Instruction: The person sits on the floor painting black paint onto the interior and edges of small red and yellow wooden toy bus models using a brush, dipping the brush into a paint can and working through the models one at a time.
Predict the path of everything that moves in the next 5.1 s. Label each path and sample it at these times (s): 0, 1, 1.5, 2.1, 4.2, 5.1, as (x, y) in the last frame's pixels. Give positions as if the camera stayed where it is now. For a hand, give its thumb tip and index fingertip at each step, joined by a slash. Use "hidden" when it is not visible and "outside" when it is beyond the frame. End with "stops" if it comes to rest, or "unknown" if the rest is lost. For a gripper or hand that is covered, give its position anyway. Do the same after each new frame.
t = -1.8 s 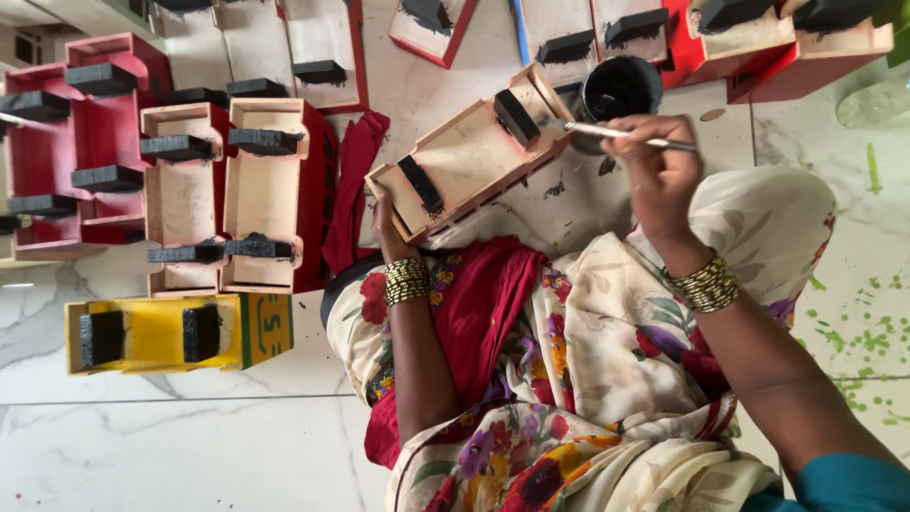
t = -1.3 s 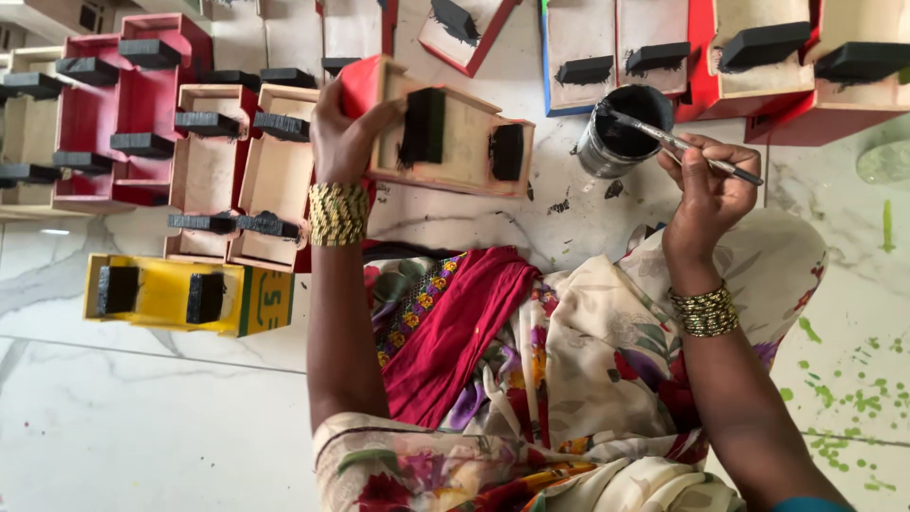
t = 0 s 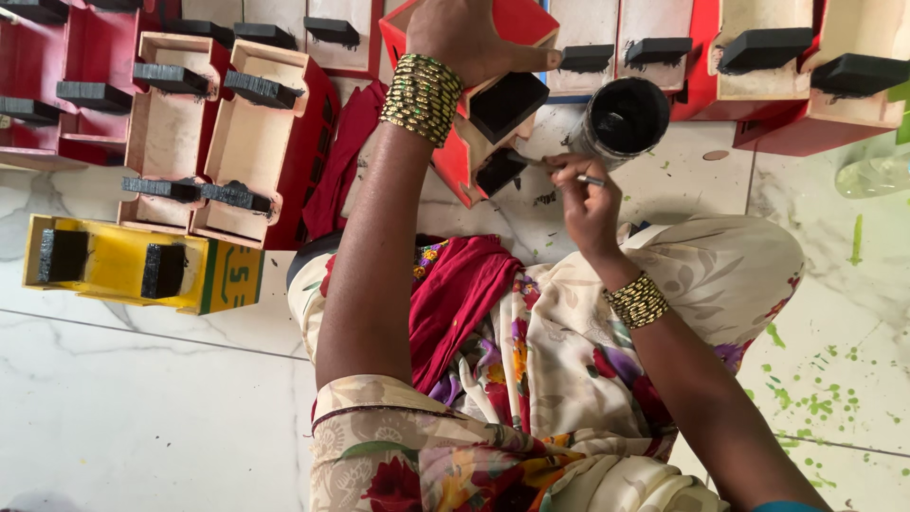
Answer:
red wooden toy bus with black wheels: (472, 100) (490, 93) (498, 90) (479, 83) (479, 97) (481, 97)
thin paintbrush: (555, 169) (521, 188) (525, 182) (680, 94) (564, 169) (551, 164)
right hand: (560, 172)/(562, 176) (525, 183)/(528, 188) (528, 185)/(530, 187) (683, 91)/(689, 93) (572, 170)/(578, 169) (552, 169)/(553, 168)

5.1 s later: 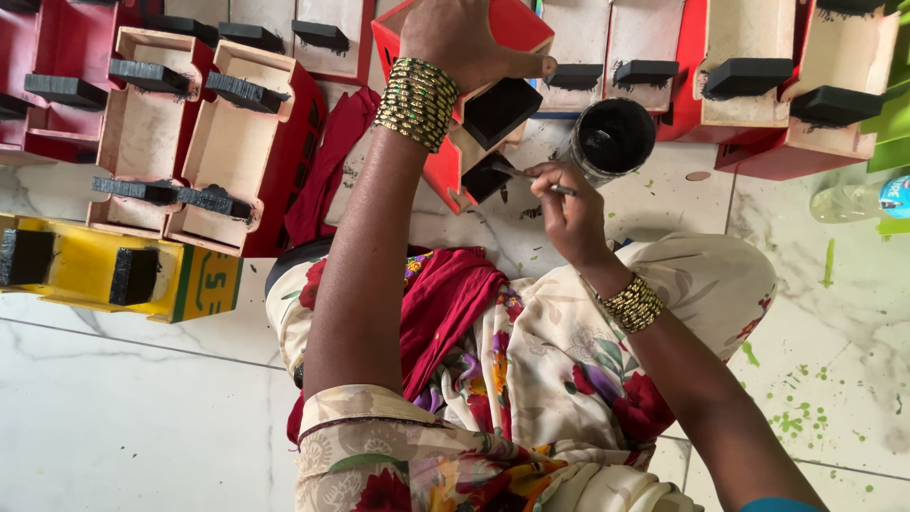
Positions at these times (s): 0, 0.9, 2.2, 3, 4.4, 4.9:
thin paintbrush: (535, 179) (551, 167) (505, 209) (550, 171) (557, 189) (553, 187)
right hand: (536, 185)/(537, 183) (559, 173)/(558, 170) (524, 220)/(520, 216) (555, 178)/(553, 180) (563, 193)/(566, 195) (560, 194)/(561, 196)

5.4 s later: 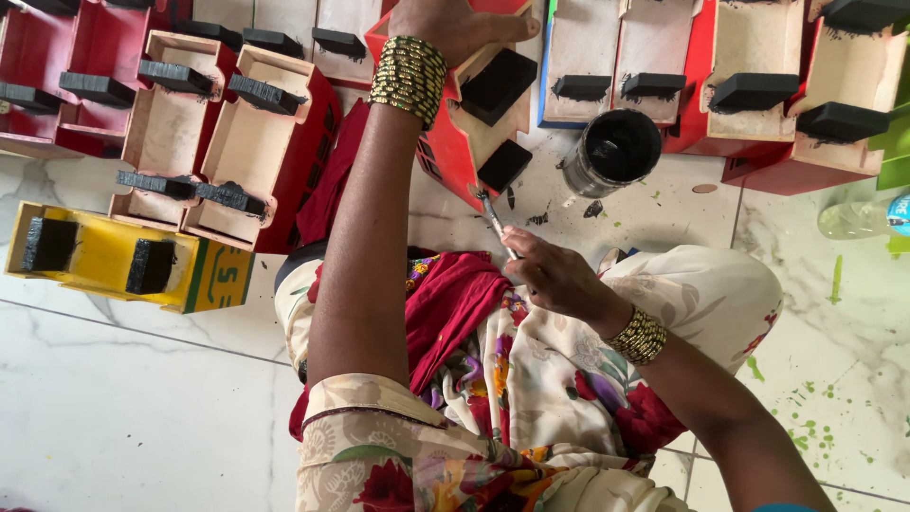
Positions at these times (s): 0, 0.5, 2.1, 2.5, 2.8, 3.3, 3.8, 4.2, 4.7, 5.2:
red wooden toy bus with black wheels: (466, 97) hidden (482, 82) (484, 79) (484, 80) (488, 76) (486, 75) (488, 72) (475, 74) (456, 72)
thin paintbrush: (498, 228) (494, 220) (519, 208) (513, 205) (527, 207) (524, 205) (546, 200) (573, 172) (602, 161) (638, 144)
right hand: (519, 263)/(515, 265) (501, 258)/(507, 253) (523, 249)/(527, 246) (517, 249)/(522, 246) (530, 252)/(531, 251) (524, 247)/(529, 244) (547, 249)/(548, 246) (586, 206)/(579, 206) (612, 169)/(614, 170) (654, 152)/(664, 151)

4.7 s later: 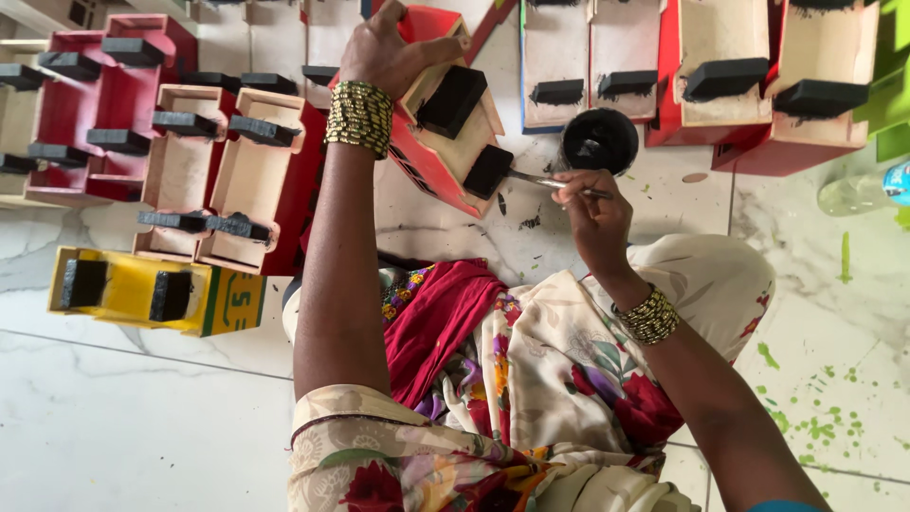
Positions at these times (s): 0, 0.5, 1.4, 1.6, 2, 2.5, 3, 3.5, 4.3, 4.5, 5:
red wooden toy bus with black wheels: (427, 114) (409, 113) (419, 151) (436, 152) (438, 145) (436, 150) (434, 155) (436, 163) (415, 125) (415, 130) (409, 131)
thin paintbrush: (555, 183) (588, 164) (600, 166) (599, 166) (584, 155) (588, 156) (567, 162) (564, 162) (591, 158) (592, 161) (541, 151)
left hand: (456, 51)/(410, 26) (384, 37)/(334, 56) (335, 162)/(334, 162) (351, 185)/(362, 179) (336, 201)/(362, 188) (353, 155)/(381, 164) (375, 152)/(389, 159) (386, 151)/(396, 162) (410, 175)/(373, 133) (412, 180)/(375, 138) (408, 170)/(377, 148)
right hand: (565, 190)/(567, 191) (604, 170)/(613, 169) (627, 172)/(637, 166) (620, 170)/(632, 165) (614, 160)/(625, 157) (618, 165)/(627, 159) (596, 169)/(603, 165) (592, 167)/(600, 163) (621, 169)/(629, 164) (621, 172)/(630, 167) (558, 157)/(567, 154)

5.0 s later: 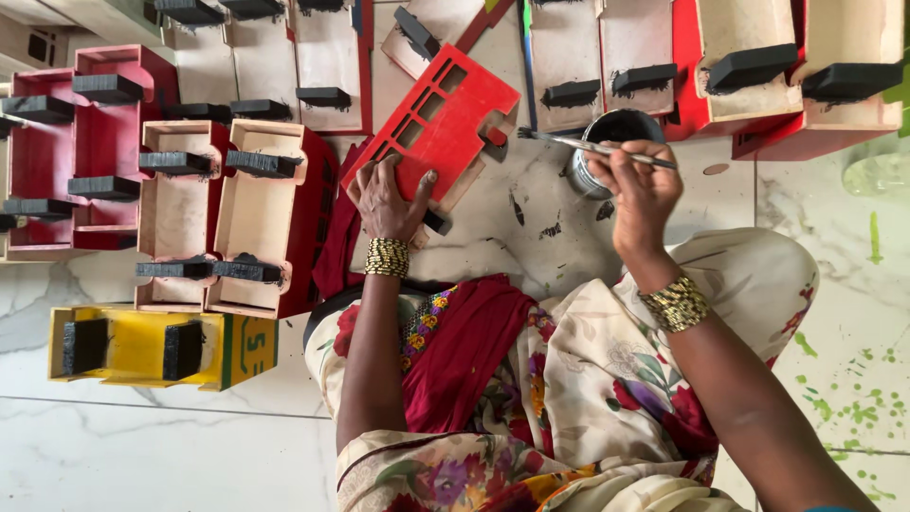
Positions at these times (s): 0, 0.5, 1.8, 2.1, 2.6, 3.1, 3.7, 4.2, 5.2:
thin paintbrush: (597, 148) (551, 143) (533, 129) (525, 134) (522, 146) (545, 144) (545, 131) (555, 130) (531, 143)
right hand: (618, 154)/(628, 148) (565, 146)/(574, 141) (537, 130)/(545, 127) (528, 136)/(536, 134) (523, 148)/(528, 145) (552, 146)/(559, 144) (552, 129)/(558, 127) (560, 131)/(568, 130) (537, 145)/(541, 141)

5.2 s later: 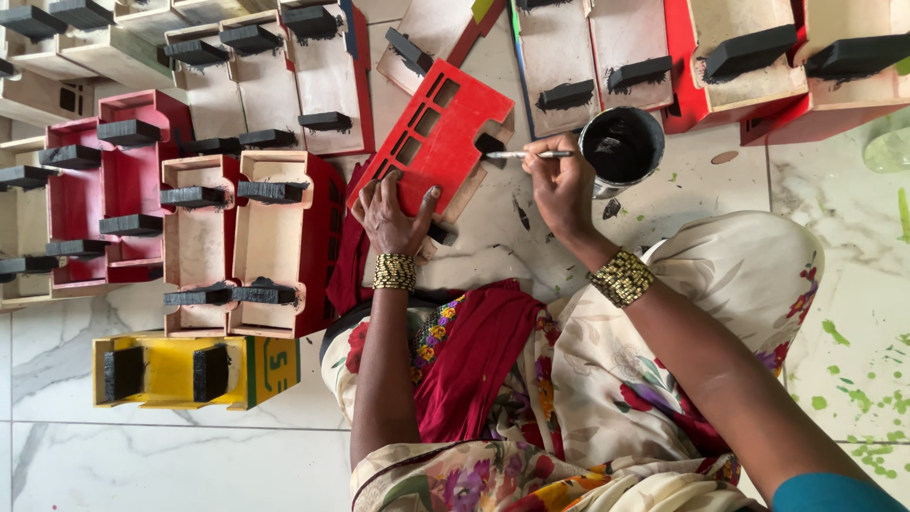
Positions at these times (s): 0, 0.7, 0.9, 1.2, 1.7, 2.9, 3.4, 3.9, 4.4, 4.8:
red wooden toy bus with black wheels: (434, 146) (446, 147) (444, 142) (437, 136) (455, 87) (428, 114) (448, 108) (439, 125) (466, 99) (473, 96)
thin paintbrush: (526, 154) (683, 117) (680, 103) (688, 83) (727, 60) (710, 84) (711, 86) (701, 94) (667, 110) (602, 141)
left hand: (438, 193)/(398, 175) (454, 137)/(423, 119) (488, 81)/(456, 77) (515, 34)/(451, 30) (453, 12)/(383, 7) (352, 59)/(317, 21) (448, 28)/(403, 25) (448, 57)/(404, 24) (514, 37)/(491, 4) (524, 38)/(501, 0)
right hand: (532, 155)/(536, 151) (712, 125)/(726, 116) (712, 108)/(724, 100) (716, 87)/(726, 76) (765, 71)/(779, 61) (743, 90)/(753, 83) (745, 93)/(756, 85) (733, 94)/(742, 83) (689, 118)/(706, 113) (619, 153)/(631, 147)

